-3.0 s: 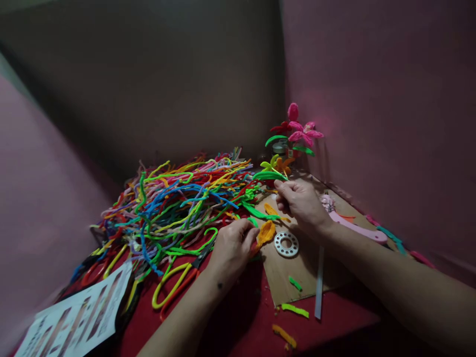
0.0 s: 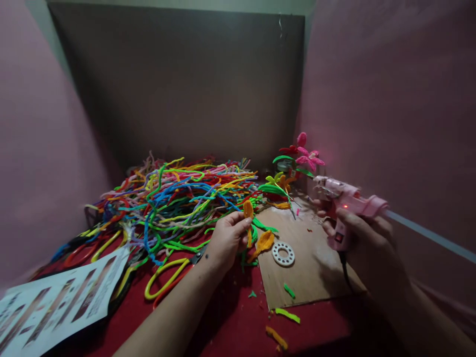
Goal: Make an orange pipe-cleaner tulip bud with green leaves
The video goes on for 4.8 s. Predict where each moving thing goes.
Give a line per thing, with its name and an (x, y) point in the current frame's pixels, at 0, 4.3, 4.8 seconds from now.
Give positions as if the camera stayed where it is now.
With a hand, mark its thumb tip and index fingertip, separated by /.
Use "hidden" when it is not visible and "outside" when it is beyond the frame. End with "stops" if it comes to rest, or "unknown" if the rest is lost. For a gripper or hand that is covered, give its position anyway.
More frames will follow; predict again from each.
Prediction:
orange pipe-cleaner petal: (248, 210) (238, 208) (235, 206)
left hand: (255, 219)/(253, 221) (245, 213)/(245, 218) (241, 211)/(239, 217)

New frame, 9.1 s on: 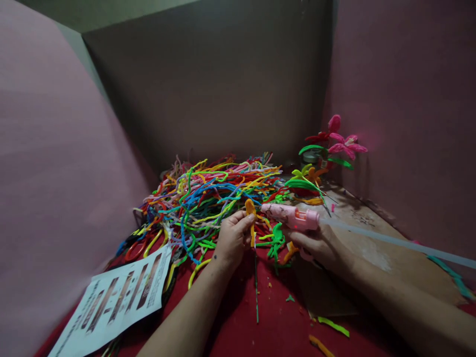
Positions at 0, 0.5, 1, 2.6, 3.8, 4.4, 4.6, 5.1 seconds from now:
left hand: (256, 216)/(257, 215) (256, 216)/(255, 216) (256, 216)/(256, 216) (254, 215)/(254, 218) (249, 211)/(249, 221) (253, 214)/(254, 220) (255, 215)/(254, 222) (258, 218)/(255, 227)
right hand: (285, 231)/(274, 221) (284, 230)/(268, 216) (285, 228)/(272, 214) (284, 232)/(271, 217) (283, 235)/(263, 218) (283, 231)/(267, 213) (283, 230)/(268, 215) (286, 230)/(285, 232)

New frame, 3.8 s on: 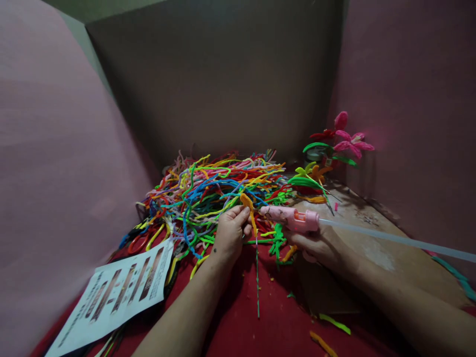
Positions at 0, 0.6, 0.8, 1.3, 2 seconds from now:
orange pipe-cleaner petal: (247, 203) (251, 204) (253, 205) (257, 208) (257, 208)
left hand: (252, 207)/(251, 217) (256, 210)/(257, 216) (258, 211)/(257, 218) (261, 214)/(257, 223) (261, 214)/(257, 223)
right hand: (286, 232)/(266, 214) (287, 228)/(270, 210) (286, 227)/(271, 211) (290, 227)/(289, 229) (287, 227)/(280, 218)

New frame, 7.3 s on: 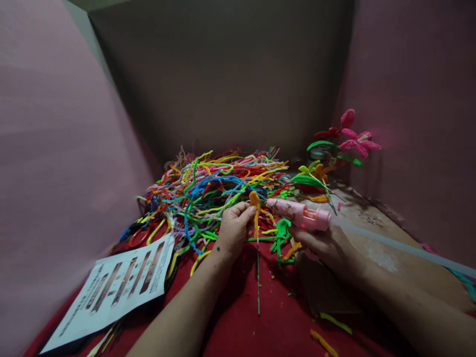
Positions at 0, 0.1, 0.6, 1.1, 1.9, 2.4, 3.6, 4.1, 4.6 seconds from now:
right hand: (292, 228)/(279, 211) (290, 229)/(278, 209) (287, 230)/(271, 206) (285, 232)/(269, 208) (288, 236)/(272, 208) (290, 233)/(273, 206) (290, 228)/(278, 205) stops

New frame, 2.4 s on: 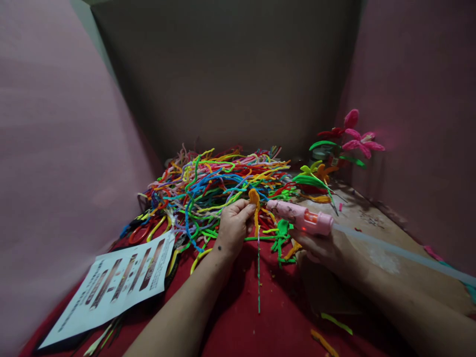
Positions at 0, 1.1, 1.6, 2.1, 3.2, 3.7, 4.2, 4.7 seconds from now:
pink hot glue gun: (302, 218) (307, 214) (309, 214) (308, 214) hidden (306, 215) (298, 220) (322, 218)
left hand: (258, 204)/(255, 215) (261, 207)/(257, 220) (261, 208)/(259, 220) (261, 208)/(258, 220) (261, 209)/(257, 220) (260, 207)/(257, 218) (256, 204)/(253, 209) (255, 201)/(252, 203)

